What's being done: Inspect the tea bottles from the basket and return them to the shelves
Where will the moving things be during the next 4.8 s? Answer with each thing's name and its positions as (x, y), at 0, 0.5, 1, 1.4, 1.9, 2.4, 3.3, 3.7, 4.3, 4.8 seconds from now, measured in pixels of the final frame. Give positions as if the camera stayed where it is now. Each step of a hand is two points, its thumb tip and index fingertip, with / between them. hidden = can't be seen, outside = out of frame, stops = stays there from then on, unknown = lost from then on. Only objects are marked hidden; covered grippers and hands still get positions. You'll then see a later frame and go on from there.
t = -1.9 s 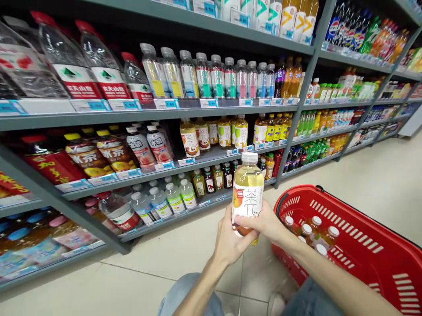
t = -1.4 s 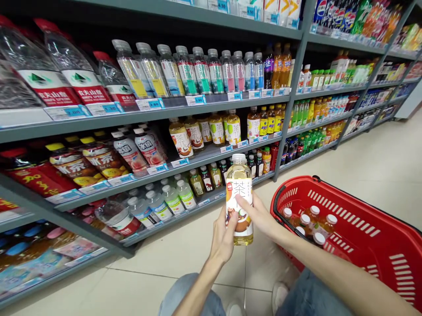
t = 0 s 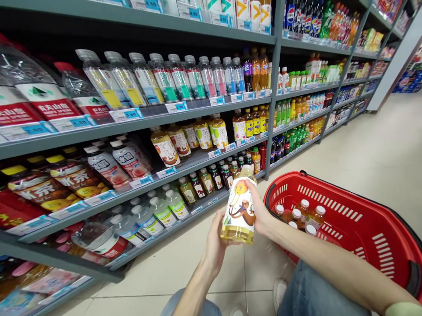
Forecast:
pale yellow tea bottle with white illustrated label: (240, 207) (241, 205) (241, 205) (241, 205) (246, 205) (251, 215) (252, 216) (251, 216) (250, 209) (248, 202)
right hand: (245, 180)/(231, 192) (239, 184)/(236, 185) (239, 183)/(235, 185) (240, 182)/(234, 184) (252, 174)/(240, 181) (262, 177)/(235, 185) (261, 177)/(236, 188) (261, 177)/(235, 194) (264, 171)/(239, 184) (267, 170)/(247, 177)

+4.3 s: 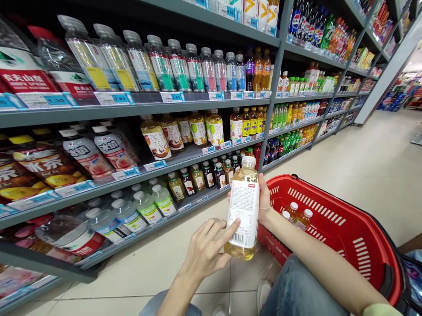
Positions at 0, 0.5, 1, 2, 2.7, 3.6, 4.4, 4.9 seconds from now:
pale yellow tea bottle with white illustrated label: (243, 210) (242, 203) (234, 203) (235, 210) (234, 210) (239, 212) (243, 215) (243, 215)
left hand: (232, 240)/(239, 221) (230, 235)/(234, 222) (220, 226)/(210, 211) (221, 213)/(224, 211) (216, 217)/(222, 213) (226, 241)/(242, 233) (238, 246)/(251, 245) (236, 246)/(254, 248)
right hand: (260, 172)/(234, 183) (262, 171)/(242, 176) (260, 169)/(245, 170) (251, 179)/(247, 183) (251, 179)/(247, 182) (247, 177)/(244, 181) stops

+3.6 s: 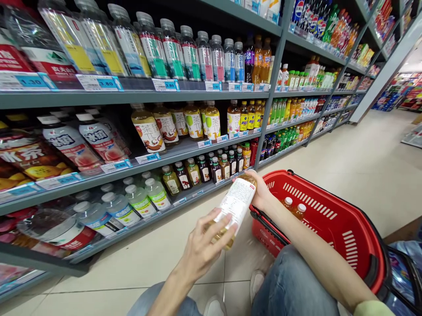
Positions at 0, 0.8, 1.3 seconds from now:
left hand: (221, 235)/(237, 227) (233, 240)/(246, 239) (231, 240)/(249, 242)

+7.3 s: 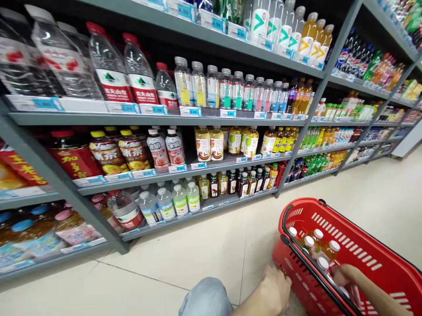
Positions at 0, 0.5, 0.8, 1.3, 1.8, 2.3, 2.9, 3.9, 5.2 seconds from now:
amber tea bottle with white illustrated label: hidden hidden hidden (313, 217) (314, 241) (312, 241) (314, 265) (308, 258) (307, 258)
left hand: (293, 313)/(288, 286) (296, 282)/(291, 278) (296, 259)/(297, 239) (307, 252)/(293, 225) (305, 258)/(305, 251) (318, 285)/(297, 241) (320, 294)/(317, 273) (312, 276)/(310, 270) (311, 278)/(311, 272)

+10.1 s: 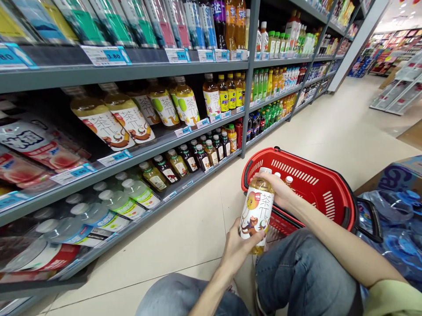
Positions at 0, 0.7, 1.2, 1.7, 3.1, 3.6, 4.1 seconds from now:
amber tea bottle with white illustrated label: (258, 211) (263, 227) (260, 228) (259, 223) (264, 234) stops
left hand: (266, 231)/(257, 221) (274, 253)/(272, 232) (271, 249)/(271, 235) (272, 250)/(258, 227) (272, 259)/(273, 239) stops
right hand: (255, 175)/(254, 178) (252, 183)/(250, 186) (250, 185)/(249, 187) (249, 188)/(249, 189) (250, 190)/(253, 188) stops

